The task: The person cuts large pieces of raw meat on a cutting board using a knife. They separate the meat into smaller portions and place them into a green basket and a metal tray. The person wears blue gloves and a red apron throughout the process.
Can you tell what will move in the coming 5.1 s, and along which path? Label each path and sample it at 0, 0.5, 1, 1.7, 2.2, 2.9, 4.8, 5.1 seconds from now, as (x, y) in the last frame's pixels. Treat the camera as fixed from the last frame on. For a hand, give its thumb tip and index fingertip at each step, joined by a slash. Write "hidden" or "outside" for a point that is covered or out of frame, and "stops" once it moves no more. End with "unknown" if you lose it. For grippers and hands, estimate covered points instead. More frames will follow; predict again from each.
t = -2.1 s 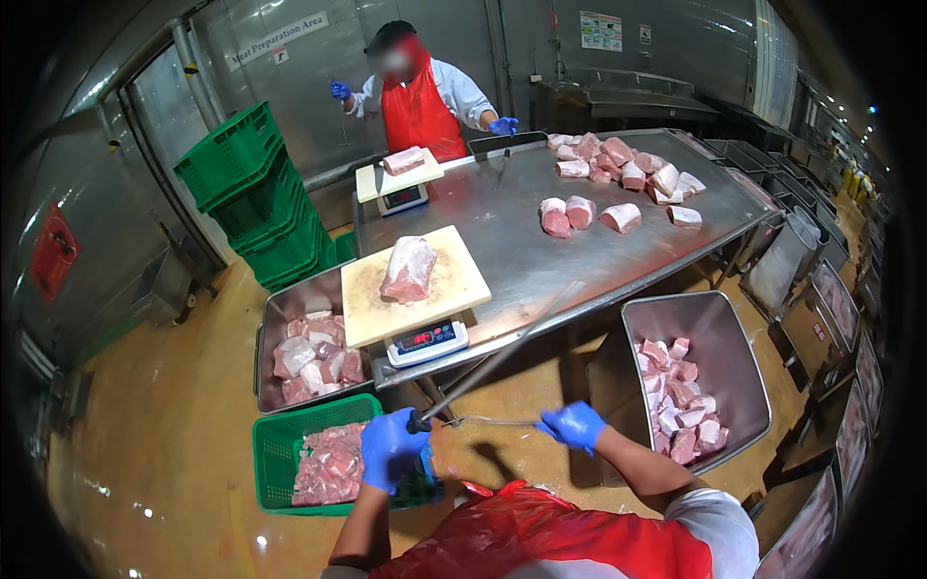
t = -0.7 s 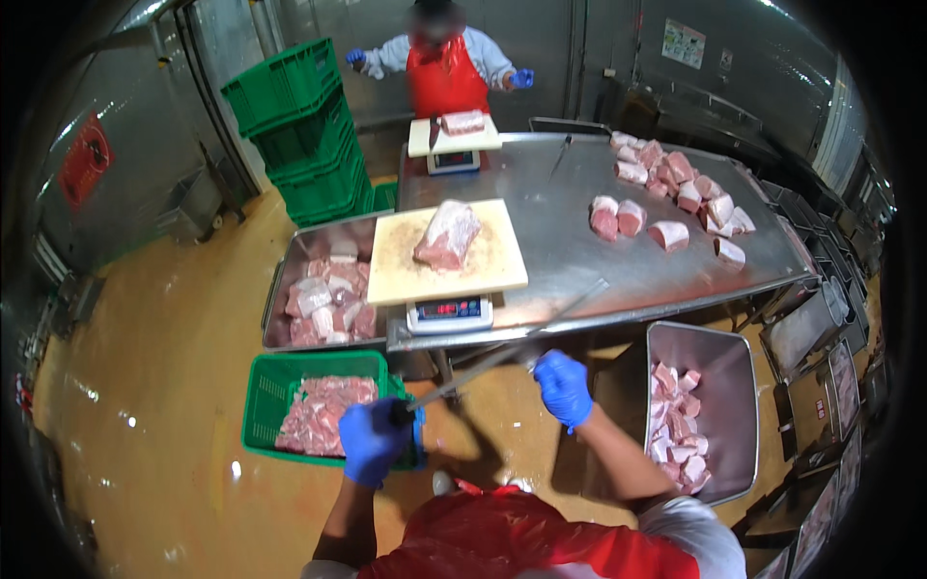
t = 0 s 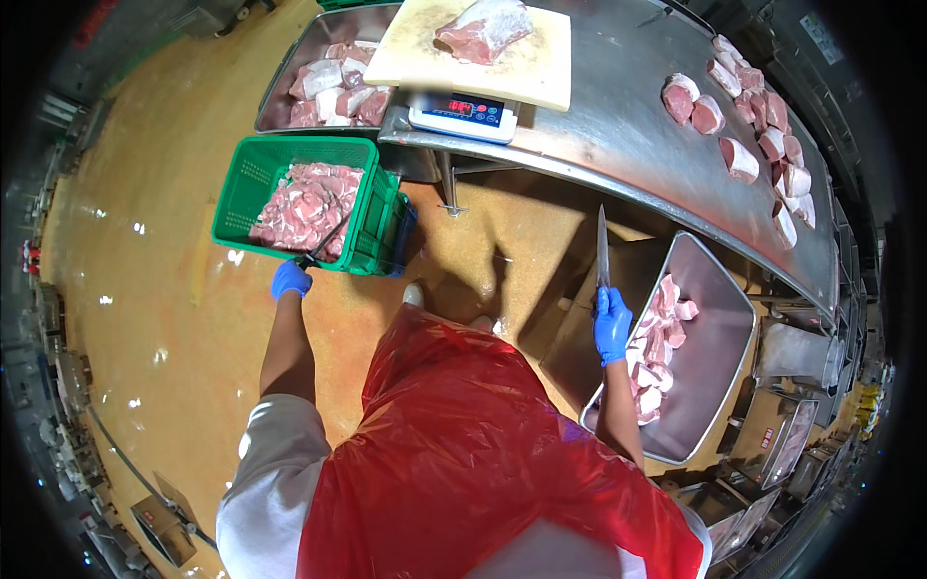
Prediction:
black-handled butcher knife: (603, 268) (593, 198) (597, 43) (500, 41) (483, 66) (454, 43) (553, 76) (612, 49)
black-handled honing steel: (324, 242) hidden hidden (338, 172) stops
large fat-capped pork loin: (484, 29) (484, 29) (482, 13) (473, 9) (484, 18) (483, 21) (496, 35) (496, 35)
thin pork trimming: hidden hidden hidden hidden hidden (439, 54) (470, 67) hidden
left hand: (303, 277)/(294, 274) (343, 144)/(340, 137) (484, 47)/(450, 18) (453, 52)/(456, 35) (452, 54)/(451, 46) (444, 50)/(438, 49) (472, 81)/(459, 70) (308, 170)/(299, 168)
right hand: (600, 291)/(595, 301) (584, 216)/(574, 227) (591, 51)/(579, 59) (500, 48)/(508, 64) (505, 85)/(511, 83) (468, 69)/(475, 65) (578, 84)/(565, 75) (618, 65)/(621, 76)

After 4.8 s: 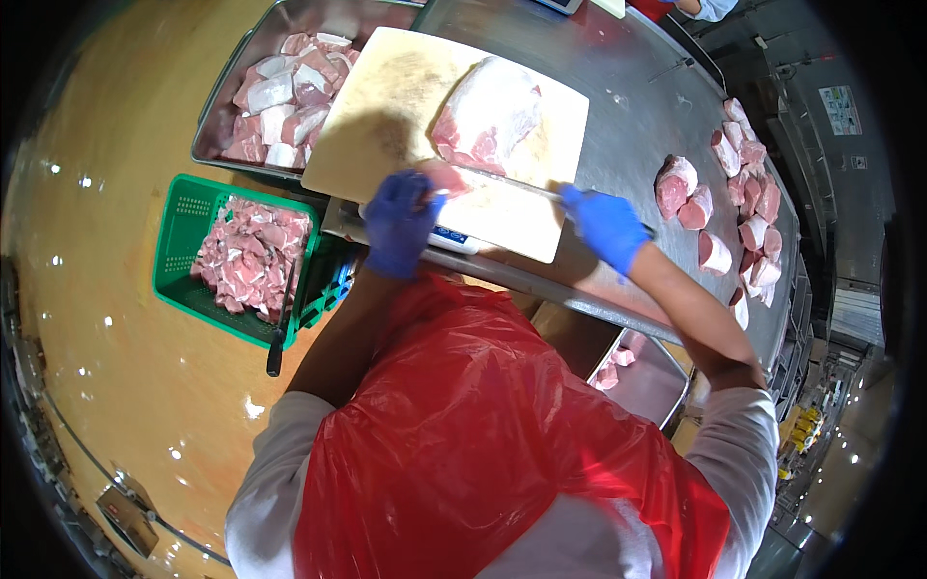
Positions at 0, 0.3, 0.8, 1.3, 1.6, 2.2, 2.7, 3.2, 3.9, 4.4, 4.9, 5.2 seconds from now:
black-handled butcher knife: (543, 191) (628, 173) (558, 87) (520, 115) (414, 135) (514, 152) (510, 189) (577, 154) (488, 136) (474, 217) (414, 141) (512, 236)
large fat-capped pork loin: (487, 116) (487, 116) (487, 115) (444, 121) (454, 114) (451, 122) (452, 126) (453, 125) (443, 122) (442, 122) (445, 112) (440, 120)
long thin pork trimming: hidden hidden hidden hidden hidden hidden hidden hidden hidden hidden (387, 165) (370, 157)
left hand: (440, 197)/(425, 184) (242, 259)/(232, 254) (452, 125)/(450, 103) (396, 158)/(377, 148) (437, 172)/(422, 172) (440, 179)/(426, 165) (424, 185)/(417, 181) (258, 189)/(252, 161) (414, 169)/(418, 150) (384, 161)/(379, 154) (398, 162)/(392, 160) (345, 165)/(338, 164)
right hand: (571, 212)/(559, 192) (627, 201)/(625, 210) (554, 77)/(539, 87) (524, 131)/(520, 147) (441, 160)/(449, 152) (538, 183)/(545, 181) (520, 199)/(524, 191) (567, 167)/(555, 185) (483, 162)/(484, 180) (489, 245)/(507, 245) (426, 177)/(440, 172) (539, 272)/(541, 254)

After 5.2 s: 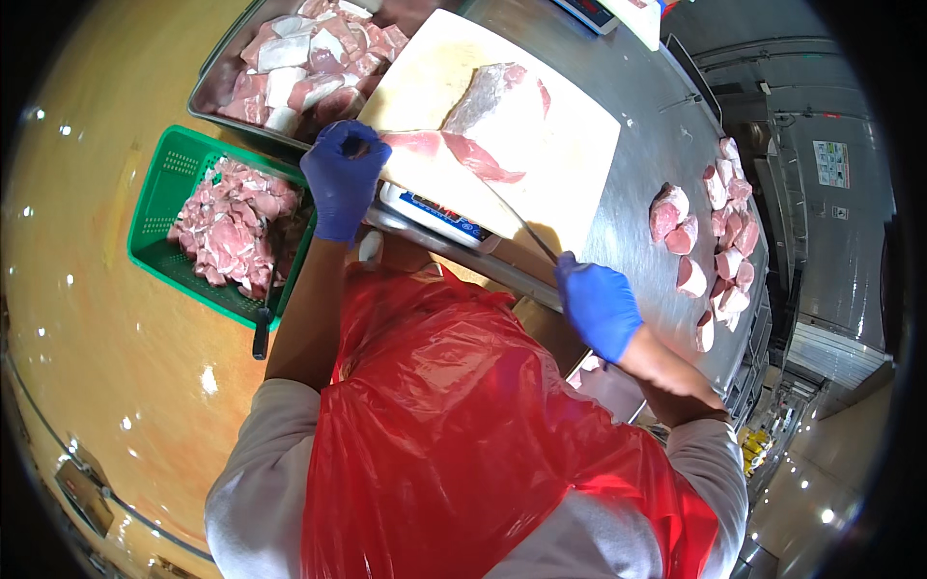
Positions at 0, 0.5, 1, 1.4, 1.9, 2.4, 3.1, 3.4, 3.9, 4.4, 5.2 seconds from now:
black-handled butcher knife: (539, 242) (508, 221) (553, 174) (520, 150) (548, 155) (600, 108) (573, 236) (566, 183) (527, 196) (514, 197) (628, 200)
large fat-capped pork loin: (498, 120) (498, 120) (498, 120) (498, 116) (523, 130) (523, 130) (523, 130) (531, 146) (523, 142) stops
long thin pork trimming: (411, 142) (318, 167) hidden hidden hidden hidden hidden hidden hidden hidden hidden
left hand: (383, 146)/(375, 143) (284, 166)/(279, 164) (442, 55)/(457, 30) (494, 79)/(499, 71) (428, 131)/(430, 111) (442, 149)/(437, 118) (456, 215)/(458, 202) (509, 207)/(511, 189) (478, 212)/(482, 206) (461, 217)/(460, 206) (282, 120)/(276, 101)
right hand: (562, 278)/(564, 262) (527, 248)/(529, 239) (551, 186)/(519, 194) (504, 172)/(480, 165) (549, 164)/(544, 178) (583, 125)/(573, 136) (594, 255)/(595, 248) (572, 219)/(575, 220) (549, 220)/(554, 211) (542, 221)/(539, 205) (623, 202)/(608, 209)

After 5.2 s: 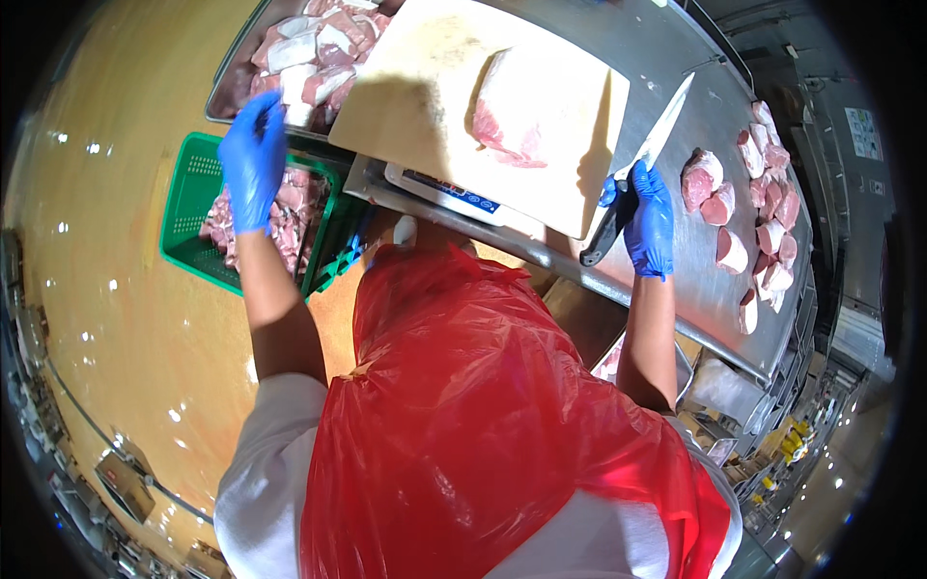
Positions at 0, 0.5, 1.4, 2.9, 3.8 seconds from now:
black-handled butcher knife: (643, 159) (571, 159) (618, 77) (544, 168) (584, 206)
left hand: (275, 114)/(269, 98) (543, 44)/(550, 33) (463, 158)/(444, 113) (475, 159)/(459, 136) (395, 169)/(389, 162)
right hand: (638, 162)/(622, 171) (577, 155)/(550, 173) (598, 97)/(580, 112) (564, 216)/(574, 213) (615, 240)/(622, 238)

